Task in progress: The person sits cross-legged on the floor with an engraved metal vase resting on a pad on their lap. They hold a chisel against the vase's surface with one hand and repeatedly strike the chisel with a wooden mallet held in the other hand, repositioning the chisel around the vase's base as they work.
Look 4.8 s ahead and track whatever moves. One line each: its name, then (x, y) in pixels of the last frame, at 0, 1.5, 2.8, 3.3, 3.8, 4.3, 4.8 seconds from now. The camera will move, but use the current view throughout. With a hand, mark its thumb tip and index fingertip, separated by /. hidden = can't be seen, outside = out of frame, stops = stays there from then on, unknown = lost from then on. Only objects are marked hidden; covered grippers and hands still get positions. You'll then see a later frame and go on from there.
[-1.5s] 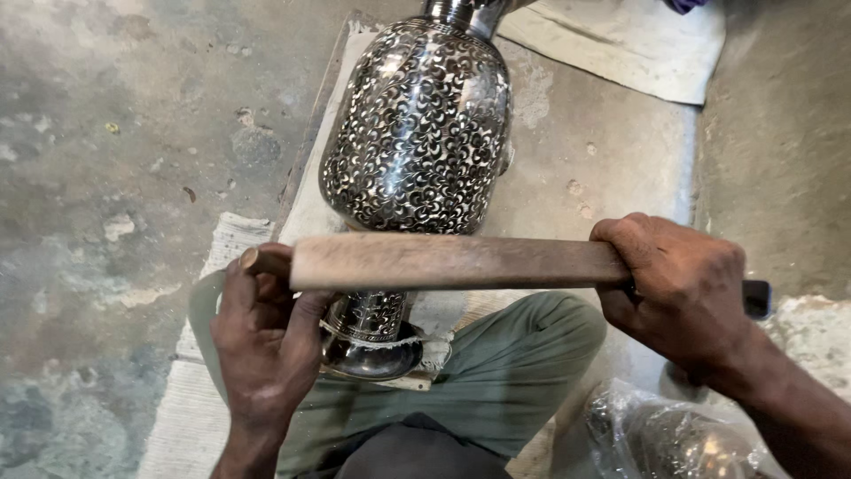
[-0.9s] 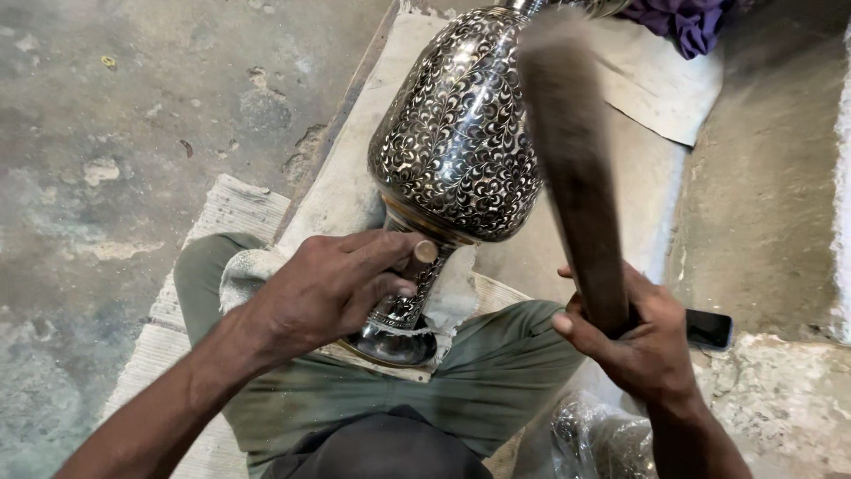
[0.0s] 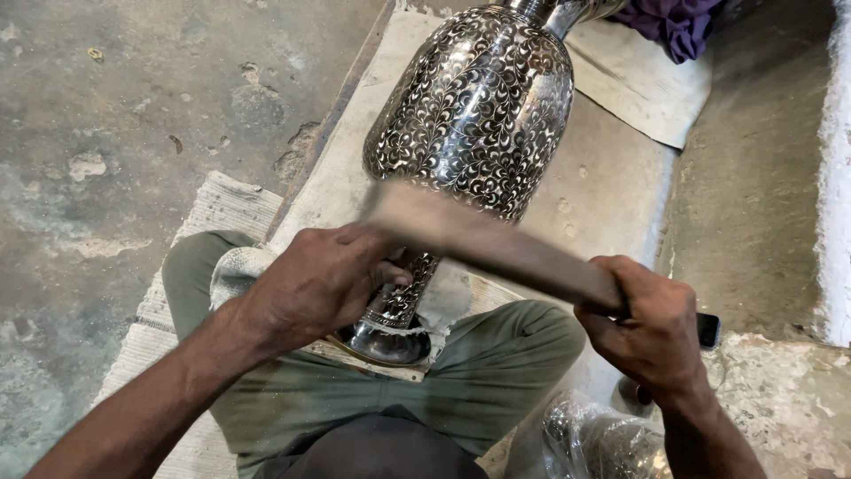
wooden mallet stick: (505, 253) (633, 188) (630, 229) (648, 214) (517, 262) (492, 273) (660, 152)
metal chisel: hidden (436, 261) (446, 255) (447, 262) (432, 252) (417, 240) (400, 227)
left hand: (379, 272)/(416, 235) (390, 270)/(442, 240) (399, 281)/(447, 247) (403, 286)/(439, 250) (413, 288)/(429, 274) (381, 285)/(402, 270) (402, 256)/(400, 203)
right hand: (581, 296)/(591, 273) (560, 286)/(569, 280) (592, 285)/(607, 264) (579, 274)/(588, 269) (592, 287)/(597, 244) (582, 299)/(588, 251) (561, 281)/(585, 252)

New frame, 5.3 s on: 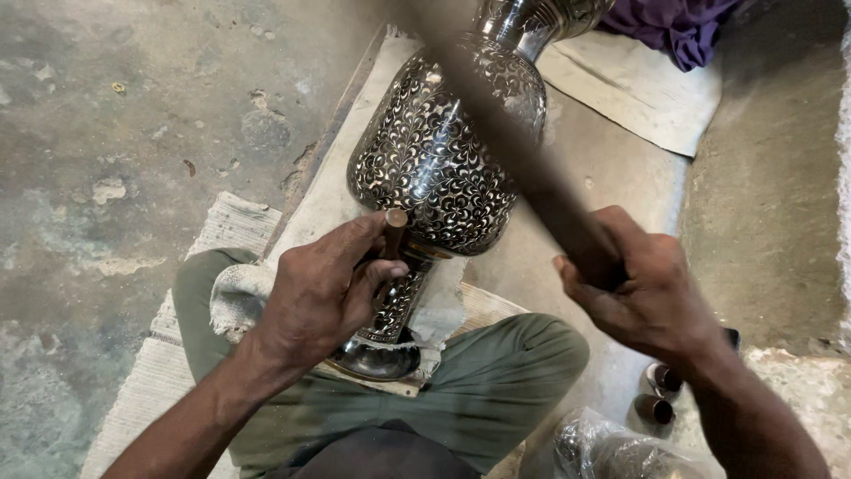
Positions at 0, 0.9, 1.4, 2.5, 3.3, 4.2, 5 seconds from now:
wooden mallet stick: (512, 146) (542, 143) (579, 145) (463, 226) (512, 185) (474, 209) (463, 269)
metal chisel: (394, 234) (401, 241) (402, 243) (402, 257) (400, 251) (412, 246) (377, 239)
left hand: (393, 266)/(390, 215) (398, 269)/(404, 220) (399, 277)/(406, 224) (371, 277)/(403, 232) (396, 283)/(402, 234) (396, 278)/(412, 231) (390, 272)/(408, 240)
right hand: (557, 268)/(574, 245) (556, 262)/(585, 250) (563, 266)/(586, 242) (555, 278)/(554, 231) (565, 293)/(582, 231) (570, 279)/(573, 231) (542, 354)/(575, 319)

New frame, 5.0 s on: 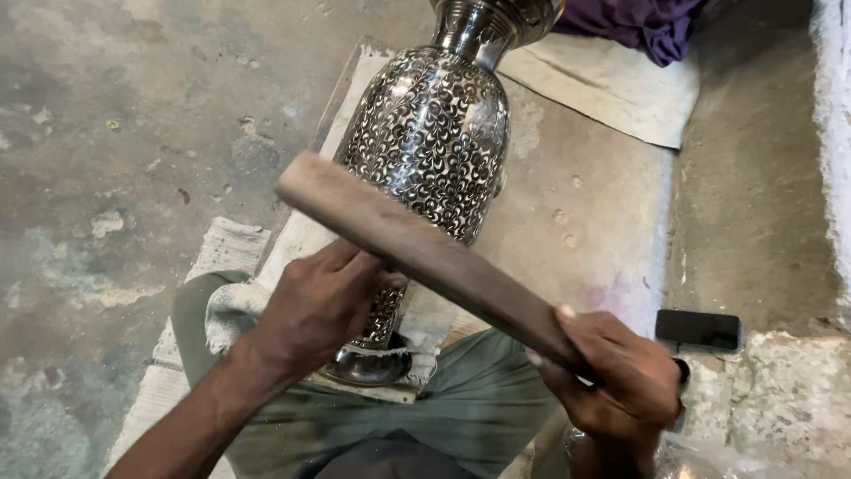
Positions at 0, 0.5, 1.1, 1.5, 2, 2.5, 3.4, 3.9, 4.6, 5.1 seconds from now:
wooden mallet stick: (452, 273) (703, 264) (610, 145) (460, 224) (488, 192) (452, 233) (544, 228) (494, 201) (468, 193) (479, 167)
metal chisel: (364, 249) (340, 245) (393, 248) (395, 252) (401, 249) (398, 259) (427, 248) (387, 243) (397, 243) (403, 245)
left hand: (381, 281)/(395, 248) (364, 263)/(359, 241) (385, 273)/(390, 222) (390, 274)/(397, 230) (384, 277)/(402, 229) (379, 275)/(398, 235) (393, 267)/(415, 232) (390, 276)/(389, 225) (395, 276)/(397, 224) (385, 272)/(397, 231)
right hand: (537, 351)/(564, 313) (548, 347)/(560, 288) (560, 260)/(578, 246) (564, 274)/(562, 238) (561, 269)/(568, 245) (562, 272)/(568, 249) (578, 281)/(593, 247) (589, 271)/(588, 229) (582, 262)/(574, 226) (568, 266)/(571, 234)

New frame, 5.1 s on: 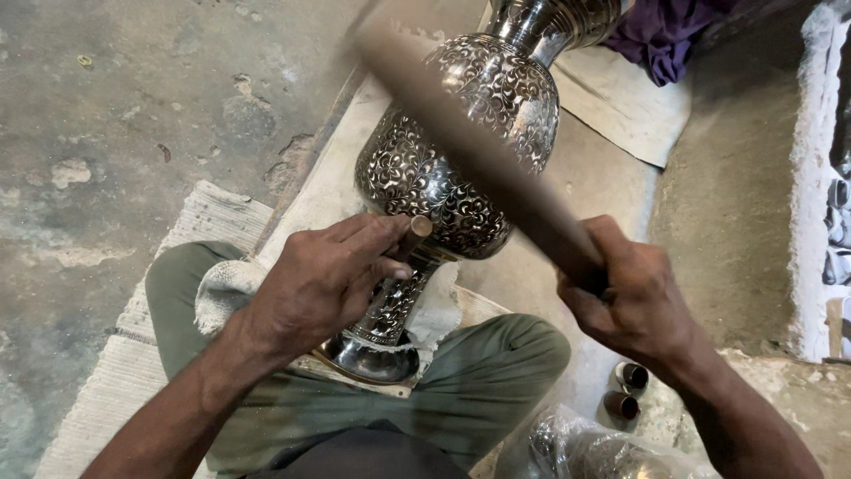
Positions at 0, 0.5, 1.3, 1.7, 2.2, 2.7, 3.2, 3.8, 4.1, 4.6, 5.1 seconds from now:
wooden mallet stick: (492, 166) (472, 213) (497, 221) (540, 214) (459, 210) (392, 179) (390, 254) (392, 251) (385, 242) (391, 187) (395, 235)
metal chisel: (412, 238) (416, 243) (372, 235) (346, 231) (352, 264) (342, 272) (337, 291) (340, 292) (340, 285) (338, 267) (329, 295)
left hand: (390, 264)/(408, 222) (371, 257)/(417, 226) (397, 261)/(421, 224) (376, 260)/(364, 238) (363, 292)/(354, 245) (358, 300)/(343, 248) (350, 308)/(344, 275) (352, 312)/(350, 293) (349, 306)/(351, 280) (350, 295)/(344, 250) (349, 311)/(335, 281)
right hand: (568, 275)/(575, 244) (583, 281)/(583, 235) (592, 282)/(590, 233) (594, 289)/(617, 241) (552, 279)/(552, 240) (534, 275)/(526, 244) (529, 266)/(524, 251) (529, 278)/(529, 257) (537, 284)/(536, 267) (543, 270)/(542, 248) (553, 279)/(548, 246)

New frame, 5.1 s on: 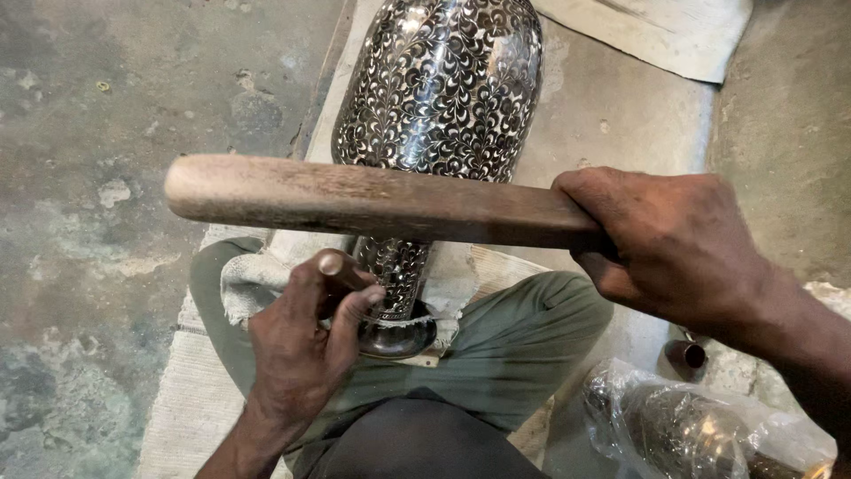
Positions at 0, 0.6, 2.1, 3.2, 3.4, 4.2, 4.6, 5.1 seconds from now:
wooden mallet stick: (406, 206) (349, 200) (377, 235) (342, 287) (358, 271) (342, 295) (346, 290) (370, 286)
left hand: (370, 288)/(351, 260) (363, 289)/(342, 251) (367, 297)/(333, 238) (350, 323)/(341, 294) (363, 316)/(311, 279) (354, 313)/(324, 287) (355, 320)/(328, 289) (352, 322)/(328, 286)
right hand: (582, 230)/(571, 194) (565, 251)/(560, 219) (567, 234)/(564, 224) (547, 251)/(548, 230) (547, 242)/(556, 220) (555, 247)/(554, 230) (556, 251)/(554, 231) (564, 238)/(571, 243)

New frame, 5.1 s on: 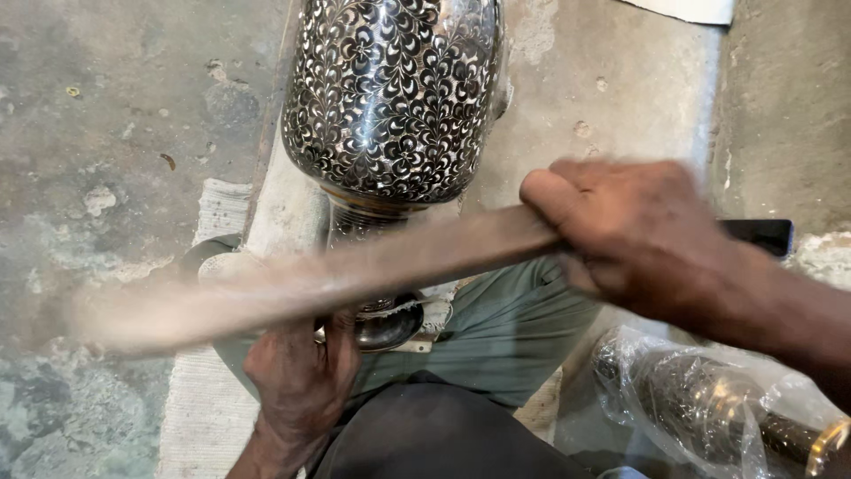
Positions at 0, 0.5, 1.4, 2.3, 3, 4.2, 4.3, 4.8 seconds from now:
wooden mallet stick: (359, 273) (332, 263) (317, 380) (493, 274) (531, 65) (412, 188) (408, 116) (422, 197)
metal chisel: hidden hidden (242, 242) (311, 229) (346, 227) (359, 239) (359, 233) (368, 242)
left hand: (346, 310)/(316, 276) (353, 294)/(342, 278) (285, 246)/(243, 232) (338, 245)/(309, 213) (365, 252)/(326, 194) (372, 265)/(361, 239) (364, 263)/(356, 220) (373, 261)/(369, 237)
right hand: (556, 208)/(564, 212) (550, 230)/(546, 206) (450, 356)/(417, 297) (413, 322)/(422, 305) (525, 213)/(530, 194) (551, 198)/(553, 184) (549, 203)/(549, 181) (559, 209)/(554, 190)

